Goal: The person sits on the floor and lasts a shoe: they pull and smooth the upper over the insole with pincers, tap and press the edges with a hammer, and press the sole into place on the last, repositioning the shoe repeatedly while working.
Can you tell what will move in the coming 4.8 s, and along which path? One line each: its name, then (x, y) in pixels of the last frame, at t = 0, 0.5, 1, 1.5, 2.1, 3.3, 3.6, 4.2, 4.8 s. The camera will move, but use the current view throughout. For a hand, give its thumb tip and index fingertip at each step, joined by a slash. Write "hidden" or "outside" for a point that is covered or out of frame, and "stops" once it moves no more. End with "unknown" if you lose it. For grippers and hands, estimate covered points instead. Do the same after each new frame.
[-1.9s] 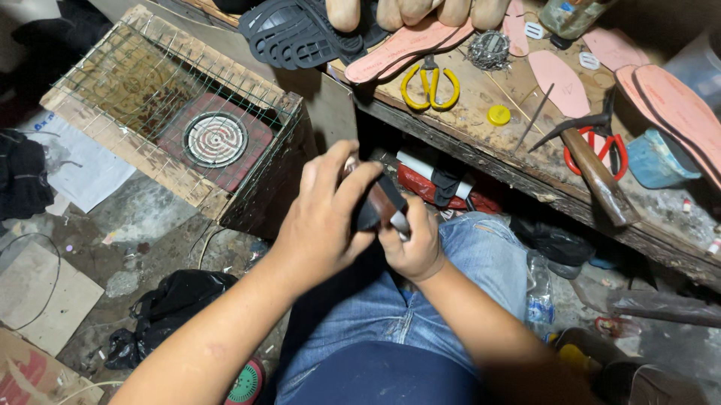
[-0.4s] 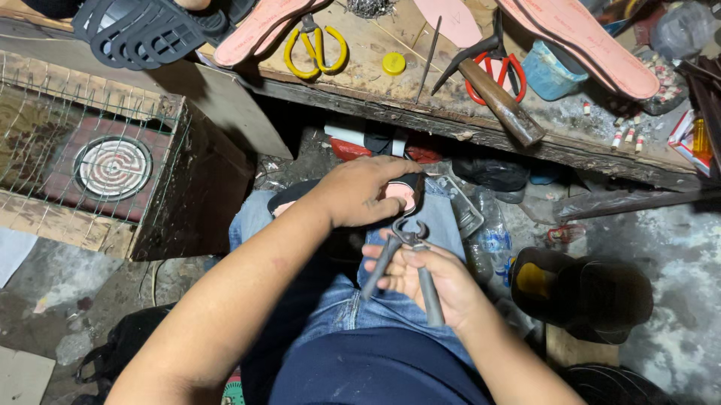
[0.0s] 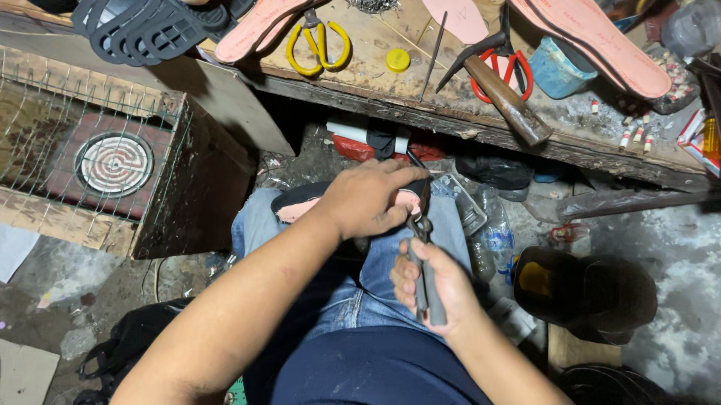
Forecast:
black shoe on wooden last: (349, 205) (372, 196) (351, 249) (332, 256) (336, 273) (276, 282) (273, 277) (287, 272) (284, 280)
metal pincers: (425, 268) (422, 285) (382, 312) (382, 312) (382, 312) (382, 312) (382, 312) (382, 312) hidden
left hand: (403, 210)/(424, 171) (394, 186)/(383, 158) (323, 205)/(344, 193) (324, 257)/(342, 225) (362, 294)/(315, 270) (262, 279)/(252, 252) (254, 265)/(249, 240) (267, 221)/(287, 207) (268, 237)/(283, 219)
right hand: (420, 239)/(405, 248) (418, 307)/(416, 266) (385, 250)/(383, 235) (370, 221)/(359, 186) (374, 259)/(364, 239) (297, 321)/(298, 284) (292, 314)/(292, 279) (263, 236)/(249, 189) (263, 240)/(255, 218)

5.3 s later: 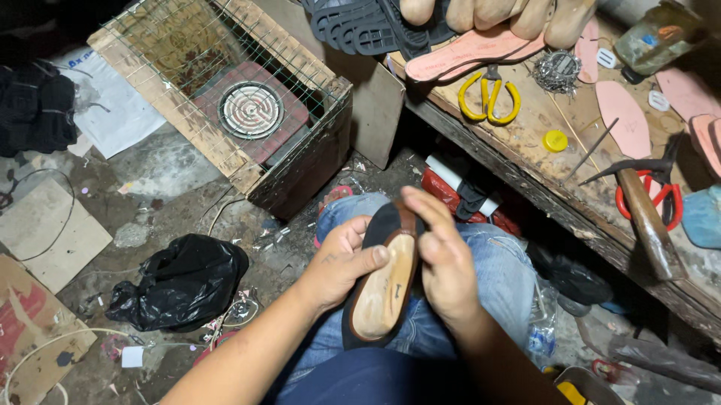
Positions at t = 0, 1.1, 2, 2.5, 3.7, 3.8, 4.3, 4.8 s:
black shoe on wooden last: (381, 279) (387, 269) (212, 177) (202, 181) (239, 94) (240, 94) (232, 111) (233, 109)
left hand: (386, 252)/(396, 231) (367, 226)/(379, 233) (249, 224)/(246, 208) (238, 208)/(184, 188) (240, 112)/(228, 115) (240, 113)/(226, 114) (228, 138)/(195, 123) (227, 131)/(202, 119)
right hand: (417, 238)/(406, 202) (431, 242)/(426, 240) (490, 252)/(490, 243) (494, 266)/(500, 261) (493, 270)/(500, 270) (493, 270)/(500, 270) (492, 269)/(499, 267) (491, 267)/(497, 265)

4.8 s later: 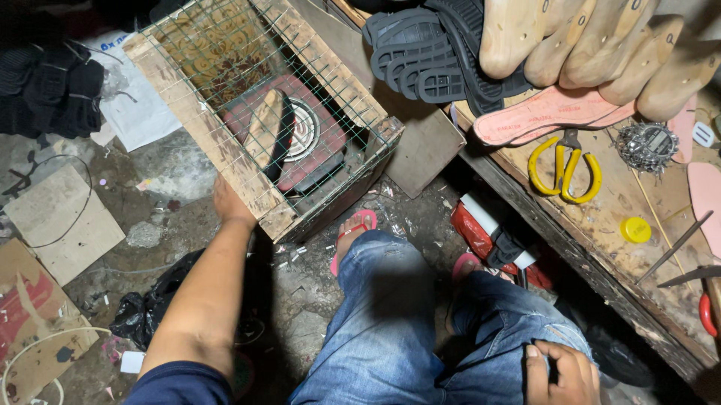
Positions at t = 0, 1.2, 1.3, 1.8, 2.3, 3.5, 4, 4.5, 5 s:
black shoe on wooden last: (269, 135) (459, 355) (464, 360) (467, 371) (492, 368) (464, 350) (463, 351) (461, 344) (467, 342)
metal pincers: hidden outside outside (512, 355) outside (501, 382) (497, 403) (491, 388) (486, 399)
left hand: (260, 160)/(234, 142) (411, 347)/(409, 333) (419, 348)/(425, 321) (450, 350)/(442, 338) (481, 371)/(479, 335) (486, 363)/(485, 339) (478, 384)/(490, 352) (481, 377)/(490, 338) (496, 365)/(470, 340)
right hand: (530, 347)/(538, 347) outside outside/(562, 404) (500, 355)/(512, 343) outside/(555, 374) (488, 399)/(508, 383) outside outside/(502, 396) outside/(493, 401)

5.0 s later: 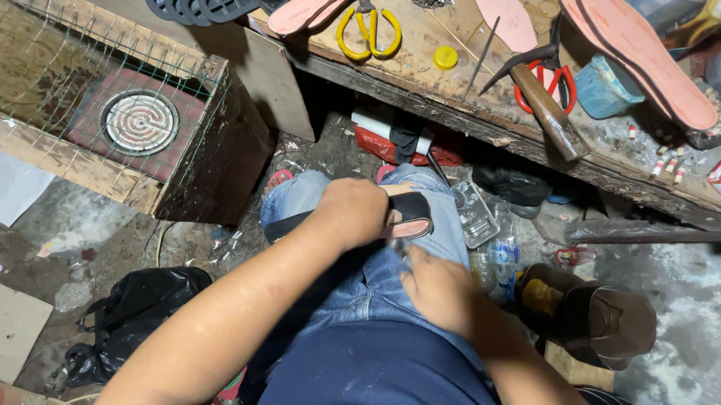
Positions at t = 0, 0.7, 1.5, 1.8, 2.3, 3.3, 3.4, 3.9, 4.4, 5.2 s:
black shoe on wooden last: (366, 216) (367, 216) (355, 207) (352, 208) (308, 205) (357, 216) (357, 216) (361, 215) (362, 217) (377, 211)
metal pincers: (402, 252) (406, 289) (363, 263) (349, 253) (442, 222) (408, 229) (409, 229) (412, 235) (417, 238) (410, 267)
left hand: (394, 221)/(370, 214) (399, 231)/(409, 178) (307, 240)/(310, 204) (301, 239)/(311, 201) (283, 226)/(282, 180) (373, 226)/(374, 192) (374, 226)/(375, 193) (380, 225)/(378, 199) (382, 232)/(381, 200) (396, 208)/(378, 200)
right hand: (404, 275)/(410, 251) (407, 312)/(402, 275) (361, 281)/(351, 265) (356, 276)/(347, 251) (415, 239)/(421, 216) (414, 248)/(419, 219) (414, 247)/(421, 222) (414, 252)/(426, 243) (417, 260)/(429, 250) (412, 287)/(414, 260)

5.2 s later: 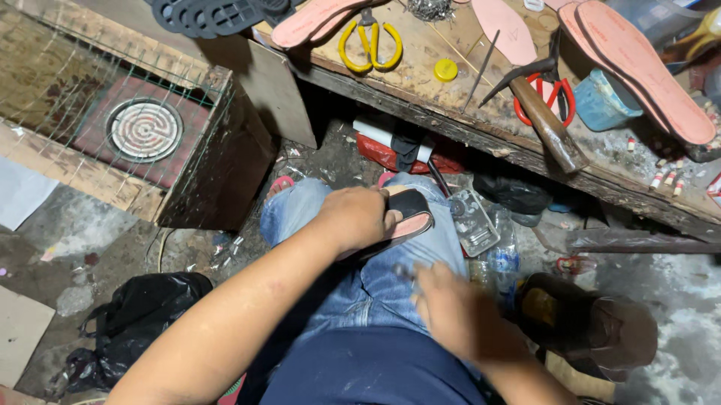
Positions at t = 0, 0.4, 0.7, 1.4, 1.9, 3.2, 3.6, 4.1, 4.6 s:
black shoe on wooden last: (377, 220) (381, 214) (362, 227) (358, 238) (369, 232) (350, 219) (348, 213) (346, 209) (342, 201)
metal pincers: (409, 278) (422, 309) (422, 309) (422, 309) (422, 309) (422, 309) (390, 271) (367, 262) (346, 235)
wooden-handled hammer: (543, 118) (537, 109) (536, 113) (435, 237) (544, 102) (545, 118) stops
left hand: (396, 218)/(378, 209) (400, 219)/(377, 209) (382, 219)/(370, 199) (372, 238)/(384, 204) (346, 253)/(343, 213) (327, 246)/(327, 206) (329, 250)/(319, 201) (320, 258)/(325, 211) (327, 241)/(325, 194)
right hand: (412, 297)/(414, 270) (507, 169)/(539, 140) (528, 152)/(549, 134) (432, 261)/(441, 231) (538, 132)/(566, 107) (388, 308)/(400, 263) (391, 292)/(384, 279) (380, 282)/(370, 262) (348, 246)/(350, 231)

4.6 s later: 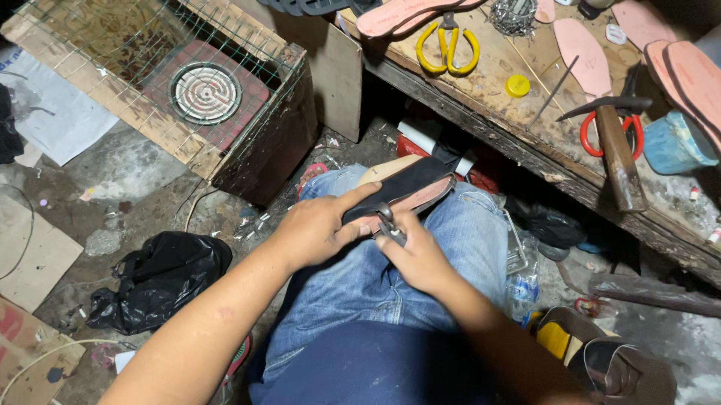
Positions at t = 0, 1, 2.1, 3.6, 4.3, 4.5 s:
black shoe on wooden last: (392, 194) (396, 204) (398, 212) (404, 208) stops
metal pincers: (390, 227) (386, 243) (391, 238) (415, 235) (457, 320) (464, 327)
left hand: (370, 230)/(376, 184) (371, 240)/(383, 194) (366, 220)/(381, 199) (392, 220)/(399, 194) (404, 212)/(396, 185) (410, 208)/(392, 189)
right hand: (384, 240)/(389, 226) (387, 256)/(392, 233) (391, 269)/(404, 249) (427, 255)/(433, 242) (464, 333)/(454, 308) (503, 250)/(516, 225)

